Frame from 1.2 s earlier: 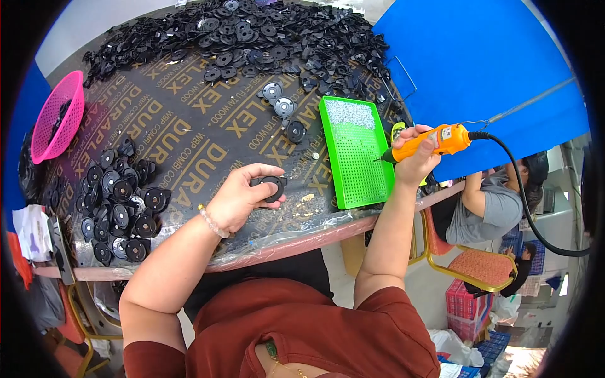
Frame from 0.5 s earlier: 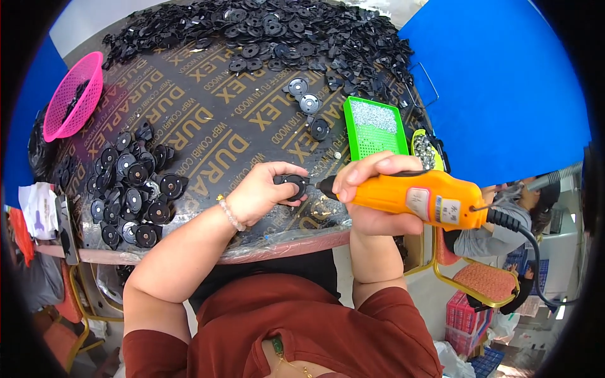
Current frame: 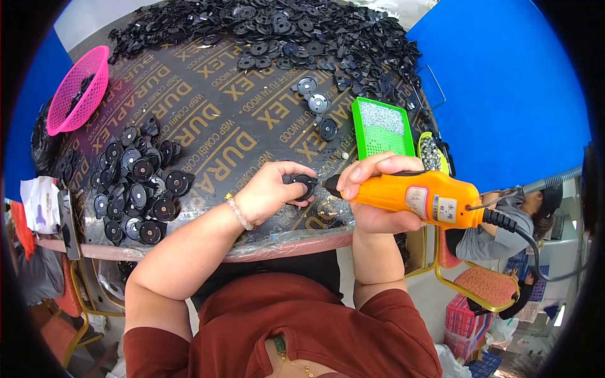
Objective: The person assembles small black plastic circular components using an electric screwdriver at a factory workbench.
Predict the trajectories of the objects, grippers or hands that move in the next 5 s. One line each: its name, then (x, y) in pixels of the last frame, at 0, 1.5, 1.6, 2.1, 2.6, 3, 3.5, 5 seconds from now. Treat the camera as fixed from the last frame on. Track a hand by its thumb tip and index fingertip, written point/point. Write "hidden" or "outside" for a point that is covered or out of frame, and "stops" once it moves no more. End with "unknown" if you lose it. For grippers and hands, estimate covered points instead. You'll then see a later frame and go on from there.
orange electric screwdriver: (406, 196) (459, 152) (458, 152) (467, 164) (414, 209) (402, 207) (400, 213) (454, 217)
left hand: (306, 189)/(316, 177) (301, 183)/(305, 165) (300, 183)/(307, 164) (301, 184)/(306, 164) (303, 187)/(309, 169) (304, 187)/(309, 170) (307, 186)/(312, 170) (306, 85)/(306, 69)
right hand: (422, 240)/(387, 163) (460, 152)/(448, 136) (460, 154)/(447, 136) (474, 173)/(459, 143) (419, 254)/(387, 177) (409, 250)/(377, 175) (396, 254)/(365, 180) (463, 244)/(442, 187)

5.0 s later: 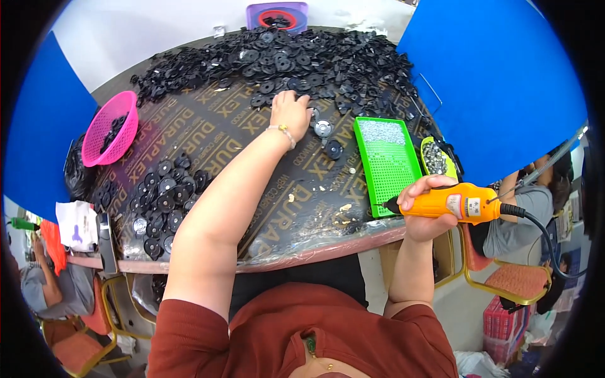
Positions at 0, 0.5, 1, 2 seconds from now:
orange electric screwdriver: (447, 203) (455, 144) (448, 143) (403, 168)
black plastic disc with metal plate: hidden (297, 100) (306, 177) (310, 190)
left hand: (312, 114)/(309, 99) (298, 105)/(293, 96) (307, 179)/(308, 166) (318, 195)/(321, 187)
right hand: (458, 226)/(432, 179) (454, 147)/(441, 132) (446, 145)/(437, 132) (423, 202)/(381, 145)

